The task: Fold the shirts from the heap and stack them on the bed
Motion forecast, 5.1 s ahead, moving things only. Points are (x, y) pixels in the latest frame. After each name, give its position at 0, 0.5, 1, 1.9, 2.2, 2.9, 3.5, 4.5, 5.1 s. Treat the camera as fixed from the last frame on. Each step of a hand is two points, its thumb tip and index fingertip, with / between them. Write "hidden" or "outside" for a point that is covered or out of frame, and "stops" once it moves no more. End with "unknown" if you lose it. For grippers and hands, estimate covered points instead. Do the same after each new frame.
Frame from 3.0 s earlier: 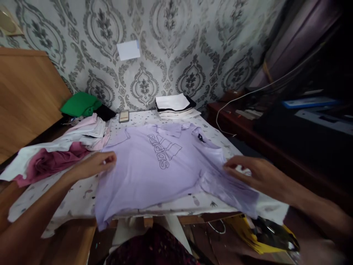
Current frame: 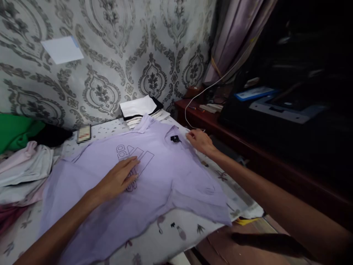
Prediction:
lavender Adidas T-shirt: (127, 180) (125, 177) (124, 173) (127, 172) (130, 172) (126, 182) (123, 187) (127, 182) (126, 179)
left hand: (136, 174)/(139, 162) (175, 153)/(174, 146) (165, 126)/(166, 126) (176, 134)/(175, 129) (191, 186)/(185, 179) (110, 255)/(117, 237) outside (105, 242)/(119, 215) (49, 209)/(42, 212)
right hand: (186, 135)/(187, 139) (198, 146)/(204, 147) (196, 149)/(200, 152) (202, 148)/(199, 144) (205, 195)/(198, 177) (231, 231)/(213, 225) (213, 240)/(198, 236) (196, 180)/(189, 172) outside

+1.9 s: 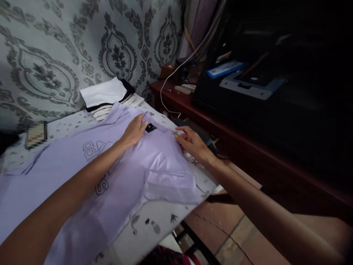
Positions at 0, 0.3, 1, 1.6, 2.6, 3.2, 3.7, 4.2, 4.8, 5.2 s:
lavender Adidas T-shirt: (94, 177) (91, 179) (87, 193) (82, 200) (90, 191) (93, 185) (84, 190) (91, 195) (108, 178) (109, 179)
left hand: (148, 123)/(148, 117) (164, 179)/(158, 172) outside/(85, 255) outside outside/(78, 237) outside outside (14, 226)/(19, 206) (24, 169)/(28, 163) (19, 160)/(26, 160)
right hand: (175, 135)/(173, 130) (177, 185)/(171, 168) (200, 217)/(184, 215) (183, 233)/(169, 232) (169, 170)/(163, 162) outside outside (77, 200)/(73, 196) (121, 118)/(118, 113) (120, 111)/(118, 112)

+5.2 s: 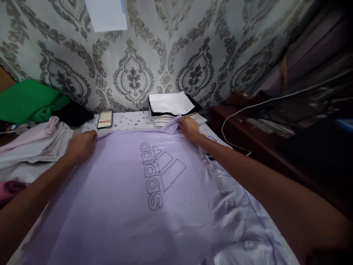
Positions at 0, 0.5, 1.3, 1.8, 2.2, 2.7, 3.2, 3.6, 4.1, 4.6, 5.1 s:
lavender Adidas T-shirt: (150, 188) (149, 189) (148, 186) (148, 187) (146, 185) (147, 197) (151, 200) (152, 202) (149, 202) (147, 193) (147, 195)
left hand: (94, 137)/(96, 137) (84, 136)/(86, 137) (88, 148)/(93, 147) (86, 155)/(90, 152) (76, 149)/(84, 152) (61, 166)/(75, 162) (70, 167)/(80, 164) (64, 169)/(68, 169) (78, 160)/(77, 164) (161, 180)/(165, 175) (174, 174)/(178, 178)
right hand: (181, 124)/(176, 123) (185, 109)/(184, 110) (189, 125)/(191, 126) (189, 126)/(189, 128) unknown

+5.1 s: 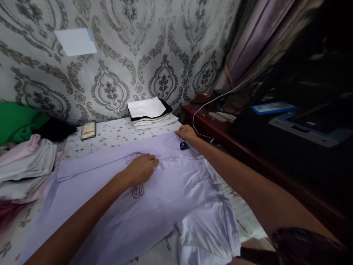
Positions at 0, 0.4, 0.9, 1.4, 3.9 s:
lavender Adidas T-shirt: (133, 190) (135, 191) (139, 190) (137, 190) (130, 199)
left hand: (151, 166)/(155, 168) (168, 163)/(168, 151) (138, 158)/(137, 147) (86, 168)/(79, 159) outside
right hand: (175, 132)/(177, 133) (167, 132)/(166, 129) (157, 141)/(160, 133) (156, 146)/(163, 137) (223, 249)/(228, 227)

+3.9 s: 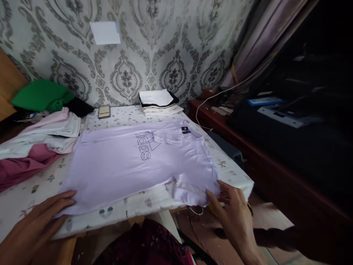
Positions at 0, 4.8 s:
lavender Adidas T-shirt: (142, 156) (140, 141)
right hand: (208, 189)/(215, 182) (203, 140)/(205, 139)

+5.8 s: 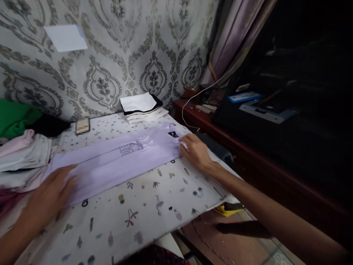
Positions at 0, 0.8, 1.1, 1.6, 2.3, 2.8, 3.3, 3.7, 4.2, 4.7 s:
left hand: (75, 178)/(77, 167) (127, 171)/(133, 158) (129, 170)/(132, 158) (97, 180)/(103, 166) (58, 181)/(66, 173) (55, 173)/(50, 178) (45, 196)/(49, 184) (38, 195)/(42, 185) (77, 160)/(77, 150) (60, 155)/(64, 153)
right hand: (180, 145)/(175, 142) (149, 144)/(150, 136) (147, 139)/(148, 133) (145, 140)/(144, 134) (86, 201)/(81, 193) (76, 191)/(74, 189) (71, 200)/(67, 191) (70, 200)/(65, 195) (71, 200)/(64, 195) (71, 200)/(67, 193)

